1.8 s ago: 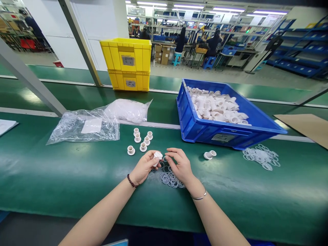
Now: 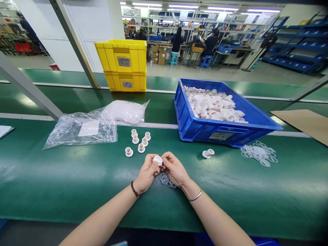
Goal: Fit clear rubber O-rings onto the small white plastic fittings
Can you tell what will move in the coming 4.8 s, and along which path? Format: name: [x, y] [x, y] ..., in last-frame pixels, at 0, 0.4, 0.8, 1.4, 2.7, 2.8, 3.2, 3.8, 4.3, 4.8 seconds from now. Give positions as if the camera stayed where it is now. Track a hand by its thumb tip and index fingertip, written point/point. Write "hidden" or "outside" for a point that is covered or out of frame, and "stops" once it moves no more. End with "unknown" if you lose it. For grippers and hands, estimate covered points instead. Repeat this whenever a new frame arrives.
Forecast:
white plastic fitting: [157, 161] [157, 162] [156, 162] [185, 146] [195, 152] stops
white plastic fitting: [141, 148] [141, 148] [141, 148] [141, 148] [149, 152] [151, 153] [153, 157] [157, 163] [159, 169] [160, 169]
clear rubber O-ring: hidden hidden hidden hidden hidden hidden [163, 161] [161, 162] [162, 168] [163, 168]
left hand: [157, 160]/[158, 159] [156, 159]/[158, 159] [156, 158]/[158, 159] [158, 160]/[158, 158] [152, 156]/[148, 147] [153, 156]/[150, 149] [158, 161]/[155, 151] [163, 166]/[164, 160] [165, 174]/[165, 167] [165, 174]/[165, 166]
right hand: [163, 159]/[163, 160] [162, 159]/[163, 159] [162, 160]/[162, 159] [187, 145]/[189, 139] [158, 171]/[157, 165] [158, 170]/[157, 166] [165, 159]/[164, 159] [164, 161]/[163, 158] [163, 161]/[159, 162] [164, 160]/[159, 160]

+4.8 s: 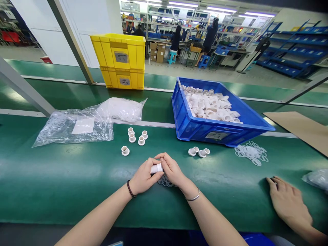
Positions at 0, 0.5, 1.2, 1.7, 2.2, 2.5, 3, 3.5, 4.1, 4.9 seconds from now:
white plastic fitting: [157, 168] [153, 163] [152, 161] [152, 158] [152, 160] [150, 157] [172, 147] [186, 148] stops
white plastic fitting: [125, 150] [125, 150] [125, 150] [125, 150] [125, 150] [125, 150] [125, 150] [126, 151] [138, 155] [149, 159]
clear rubber O-ring: [160, 167] [155, 162] [154, 159] hidden hidden hidden hidden hidden hidden hidden
left hand: [161, 173]/[161, 165] [154, 158]/[155, 161] [151, 157]/[153, 157] [154, 160]/[152, 151] [153, 163]/[155, 157] [154, 159]/[150, 154] [154, 161]/[154, 154] [134, 146]/[134, 145] [140, 152]/[138, 149] [153, 162]/[149, 154]
right hand: [161, 159]/[156, 159] [157, 167]/[155, 163] [160, 164]/[158, 166] [160, 164]/[158, 162] [161, 163]/[159, 162] [156, 167]/[156, 161] [174, 151]/[175, 145] [187, 148]/[186, 144] [151, 173]/[148, 163] [154, 167]/[154, 165]

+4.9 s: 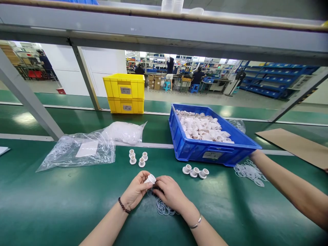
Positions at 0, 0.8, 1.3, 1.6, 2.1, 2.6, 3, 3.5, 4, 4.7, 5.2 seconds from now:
white plastic fitting: [150, 180] [147, 178] [149, 178] [152, 184] [153, 185] [152, 186] [152, 187] [154, 189] [156, 192] [159, 195] [151, 183]
clear rubber O-ring: hidden hidden [156, 184] [156, 185] [155, 184] [156, 184] [155, 186] [156, 188] [159, 192] hidden hidden
left hand: [154, 184]/[150, 176] [147, 172]/[150, 173] [152, 177]/[152, 174] [154, 183]/[156, 183] [154, 183]/[155, 187] [157, 185]/[156, 186] [157, 186]/[155, 188] [159, 190]/[159, 187] [160, 197]/[160, 191] [163, 201]/[164, 193] [154, 182]/[154, 182]
right hand: [155, 190]/[155, 188] [155, 193]/[155, 190] [158, 185]/[159, 186] [158, 184]/[158, 186] [158, 185]/[156, 184] [159, 184]/[156, 183] [159, 183]/[156, 183] [158, 183]/[156, 185] [160, 181]/[159, 188] [160, 180]/[157, 185] [160, 185]/[155, 179]

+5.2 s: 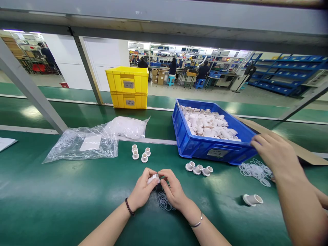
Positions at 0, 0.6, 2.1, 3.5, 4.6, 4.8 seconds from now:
white plastic fitting: [153, 179] [153, 182] [154, 181] [155, 181] [159, 171] [163, 169]
left hand: [157, 178]/[156, 177] [155, 174]/[155, 179] [155, 173]/[156, 178] [154, 172]/[156, 177] [155, 173]/[157, 175] [153, 171]/[153, 169]
right hand: [163, 181]/[158, 175] [160, 186]/[156, 180] [160, 182]/[158, 184] [161, 181]/[159, 183] [166, 177]/[166, 174] [169, 174]/[168, 172]

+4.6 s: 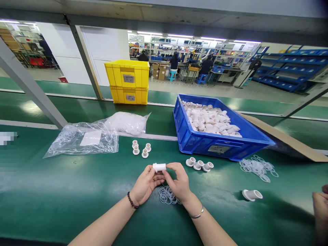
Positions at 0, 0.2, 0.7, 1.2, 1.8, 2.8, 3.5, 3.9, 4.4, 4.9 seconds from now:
white plastic fitting: [159, 167] [164, 164] [181, 159] stops
white plastic fitting: [145, 153] [145, 153] [145, 153] [145, 157] [157, 171] [155, 174] [159, 180] [160, 181] [154, 175] [155, 176]
clear rubber O-ring: hidden hidden hidden hidden [162, 170] [159, 172] [162, 180] [163, 181] [156, 173] [157, 173]
left hand: [155, 168]/[157, 170] [153, 167]/[154, 164] [148, 165]/[152, 159] [146, 165]/[152, 160] [158, 174]/[156, 167] [160, 175]/[161, 173] [162, 186]/[164, 179] [163, 187]/[164, 179] [155, 169]/[157, 172] [156, 169]/[158, 174]
right hand: [166, 172]/[166, 169] [170, 169]/[169, 167] [172, 166]/[171, 162] [154, 184]/[153, 182] [164, 171]/[164, 171] [162, 172]/[160, 172] [163, 172]/[159, 175] [164, 170]/[158, 174] [162, 177]/[156, 172] [162, 177]/[159, 175]

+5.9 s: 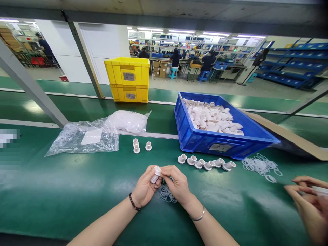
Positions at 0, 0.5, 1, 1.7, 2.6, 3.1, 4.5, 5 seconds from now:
white plastic fitting: [155, 175] [156, 175] [155, 172] [171, 160] [176, 161] stops
white plastic fitting: [136, 148] [136, 148] [136, 148] [136, 148] [145, 158] [154, 171] [159, 180] [158, 174]
left hand: [155, 168]/[157, 171] [155, 168]/[158, 169] [151, 165]/[154, 168] [145, 160]/[145, 157] [146, 159]/[141, 151] [156, 166]/[158, 166] [164, 186]/[163, 177] [158, 172]/[159, 171]
right hand: [164, 175]/[160, 174] [165, 175]/[160, 175] [160, 180]/[159, 176] [175, 164]/[175, 160] [165, 180]/[165, 182] [165, 173]/[165, 175] [163, 170]/[164, 170] [163, 172]/[163, 173]

